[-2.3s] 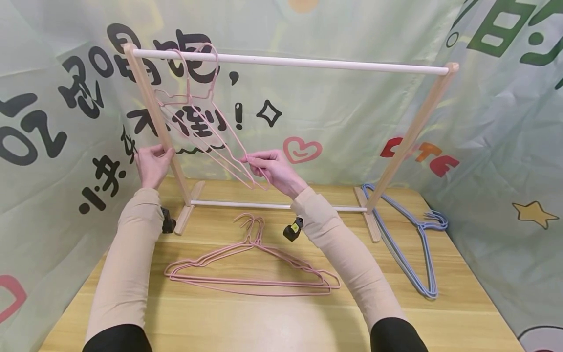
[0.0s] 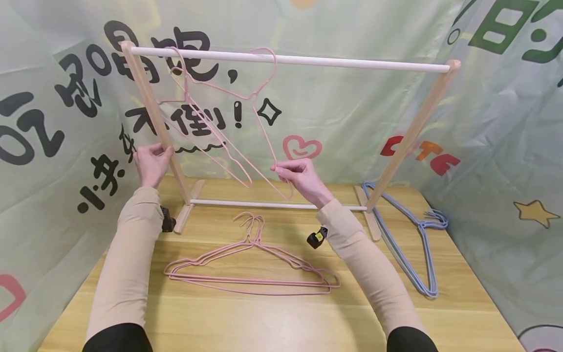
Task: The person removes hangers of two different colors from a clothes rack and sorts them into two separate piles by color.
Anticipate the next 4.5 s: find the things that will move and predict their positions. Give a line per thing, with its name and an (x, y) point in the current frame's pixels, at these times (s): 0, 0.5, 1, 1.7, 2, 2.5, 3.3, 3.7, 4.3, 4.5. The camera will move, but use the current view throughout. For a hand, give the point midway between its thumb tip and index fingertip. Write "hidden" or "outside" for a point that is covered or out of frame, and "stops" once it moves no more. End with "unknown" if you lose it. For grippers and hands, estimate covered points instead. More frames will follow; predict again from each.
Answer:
pink wire hanger: (245, 126) (243, 135) (262, 172) (268, 241) (262, 259) (255, 262) stops
right hand: (279, 169) (280, 174) (310, 204) (326, 256) (318, 267) (311, 260) (240, 155) (227, 155) stops

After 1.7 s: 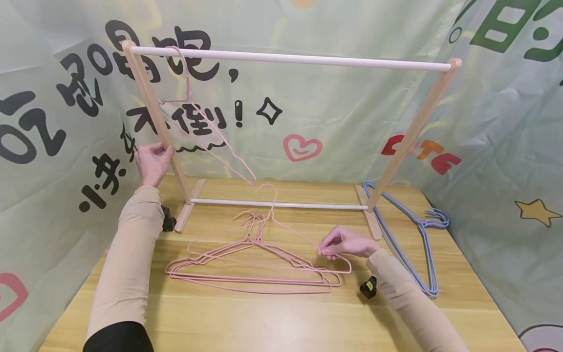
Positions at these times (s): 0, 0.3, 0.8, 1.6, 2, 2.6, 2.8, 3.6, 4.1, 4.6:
pink wire hanger: (268, 241) (263, 258) (256, 261) stops
pink wire hanger: (198, 127) (198, 127) (198, 127) (198, 127) (195, 129) (195, 129) (194, 128) (194, 125) (211, 141) (240, 174)
right hand: (327, 255) (318, 266) (312, 259) (241, 154) (228, 154) (226, 156) (225, 157) (227, 161) (247, 173) (285, 201)

